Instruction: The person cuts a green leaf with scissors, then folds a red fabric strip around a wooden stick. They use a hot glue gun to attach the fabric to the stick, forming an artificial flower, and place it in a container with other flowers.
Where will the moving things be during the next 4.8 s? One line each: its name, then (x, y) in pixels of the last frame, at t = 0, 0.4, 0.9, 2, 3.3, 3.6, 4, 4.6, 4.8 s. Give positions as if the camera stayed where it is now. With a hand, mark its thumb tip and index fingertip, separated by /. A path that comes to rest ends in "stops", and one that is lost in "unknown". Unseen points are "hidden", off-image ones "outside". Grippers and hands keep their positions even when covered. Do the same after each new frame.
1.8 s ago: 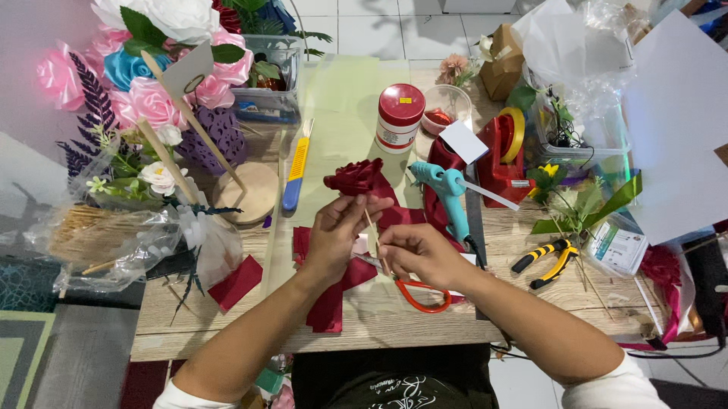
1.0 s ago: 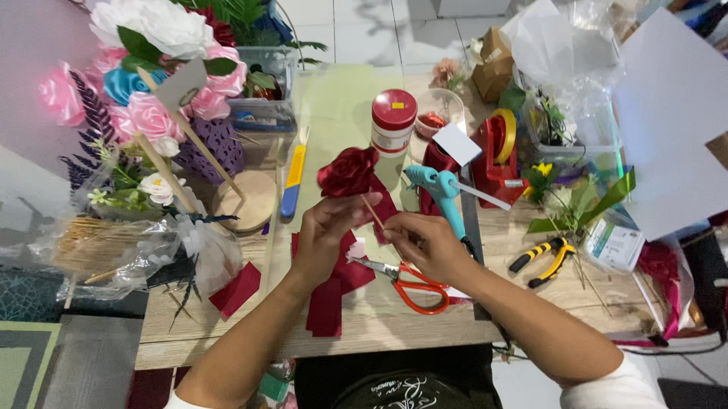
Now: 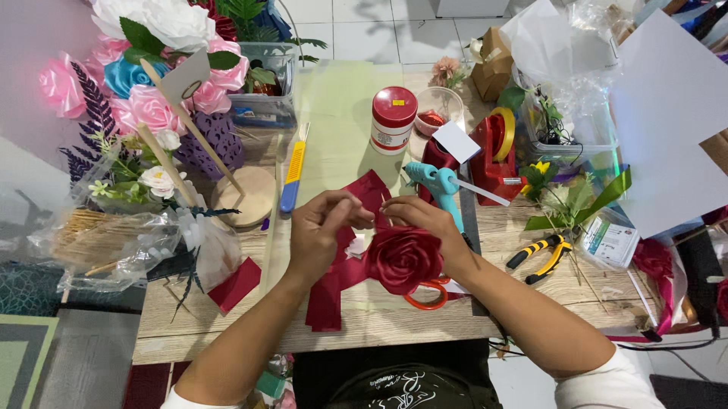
red satin rose on a wooden stick: (404, 259) (394, 258) (388, 259) (385, 267) (372, 282) (369, 281) (370, 281) (385, 256) (370, 255)
left hand: (352, 201)/(363, 206) (383, 246)/(377, 220) (338, 198)/(354, 205) (340, 186)/(340, 178) (339, 191)/(335, 183) (337, 199)/(336, 191) (340, 195)/(337, 187) (341, 185)/(343, 171) (335, 191)/(345, 188)

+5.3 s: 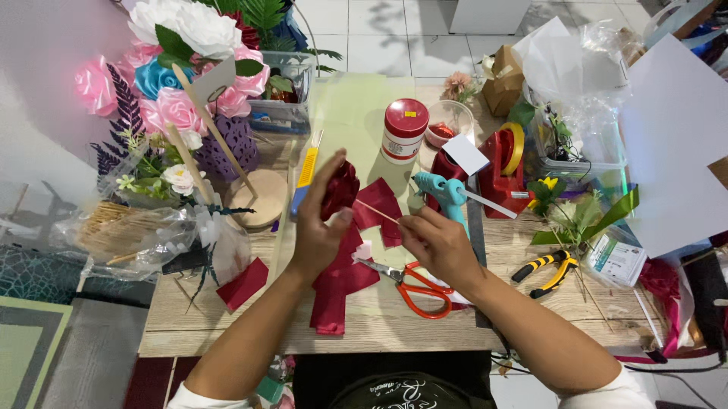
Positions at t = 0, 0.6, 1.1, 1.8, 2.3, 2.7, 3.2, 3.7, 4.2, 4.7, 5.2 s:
red satin rose on a wooden stick: (339, 191) (343, 188) (348, 182) (371, 277) (409, 264) (343, 208) (334, 181) (373, 209) (380, 221) (383, 224) (387, 222)
left hand: (353, 209)/(342, 157) (366, 201)/(366, 196) (365, 199)/(366, 179) (341, 188)/(394, 212) (348, 211)/(415, 238) (279, 177)/(345, 178) (271, 171)/(333, 157) (312, 178)/(382, 181) (323, 181)/(389, 194) (329, 182)/(391, 199) (328, 184)/(390, 200)
right hand: (398, 230)/(395, 225) (404, 232)/(406, 225) (411, 225)/(413, 220) (408, 222)/(399, 215) (405, 218)/(398, 212) (400, 224)/(391, 207) (399, 230)/(390, 217) (398, 229)/(396, 217) (407, 224)/(410, 200) (399, 238)/(409, 227) (395, 235)/(395, 231)

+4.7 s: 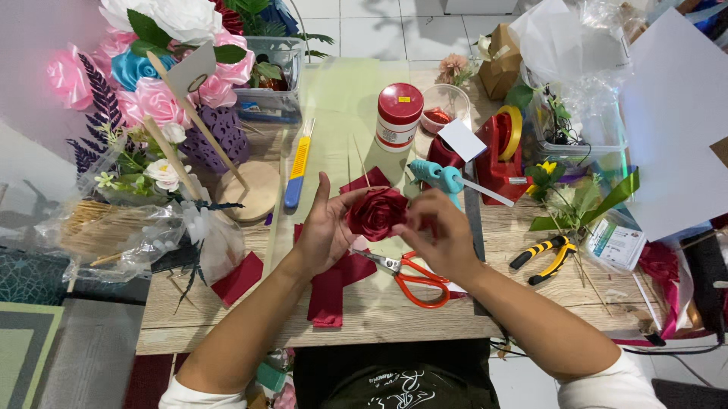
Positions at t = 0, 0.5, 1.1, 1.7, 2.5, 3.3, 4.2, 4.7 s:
red satin rose on a wooden stick: (378, 214) (381, 211) (376, 214) (387, 268) (393, 242) (384, 191) (388, 187) (390, 182)
left hand: (320, 172)/(386, 187) (319, 174)/(384, 189) (317, 172)/(386, 185) (404, 248)/(409, 256) (390, 224)/(397, 209) (351, 182)/(347, 190) (353, 184)/(348, 194) (379, 203)/(369, 212)
right hand: (395, 227)/(404, 216) (390, 224)/(389, 220) (391, 228)/(385, 221) (401, 217)/(398, 217) (409, 214)/(404, 218) (401, 223)/(398, 220) stops

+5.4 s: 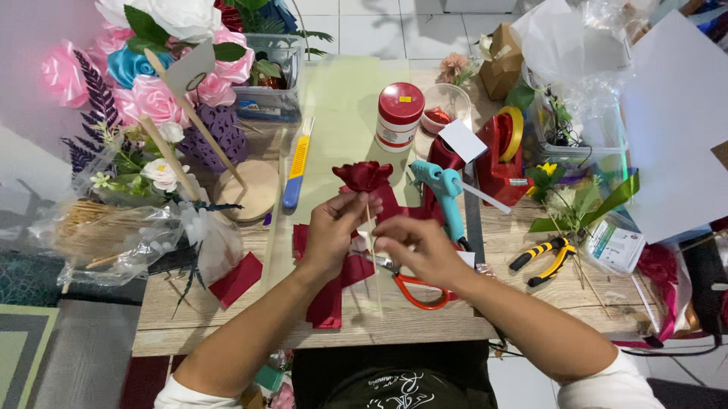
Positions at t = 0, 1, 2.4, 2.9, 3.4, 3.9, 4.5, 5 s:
red satin rose on a wooden stick: (363, 177) (309, 178) (312, 124) (277, 50) (284, 37) (278, 61) (260, 110) (274, 126)
left hand: (368, 195)/(374, 196) (333, 200)/(334, 203) (293, 161)/(278, 137) (299, 200)/(294, 190) (292, 196)/(290, 187) stops
right hand: (377, 245)/(370, 233) (391, 229)/(384, 233) (319, 155)/(318, 153) (258, 85)/(253, 74) (260, 72)/(257, 64) (257, 90)/(254, 75) (255, 118)/(254, 118) (310, 137)/(305, 123)

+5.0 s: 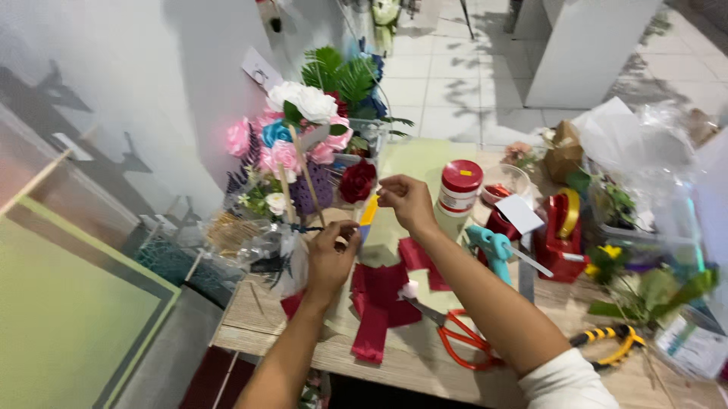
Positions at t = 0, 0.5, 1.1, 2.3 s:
red satin rose on a wooden stick: (357, 181) (357, 181) (361, 181) (301, 177)
left hand: (359, 232)/(358, 226) (362, 206)/(346, 186) (362, 189)/(345, 180) (312, 180)/(290, 171)
right hand: (381, 194)/(379, 183) (417, 270)/(409, 263) (436, 285)/(428, 279) (426, 292)/(418, 288)

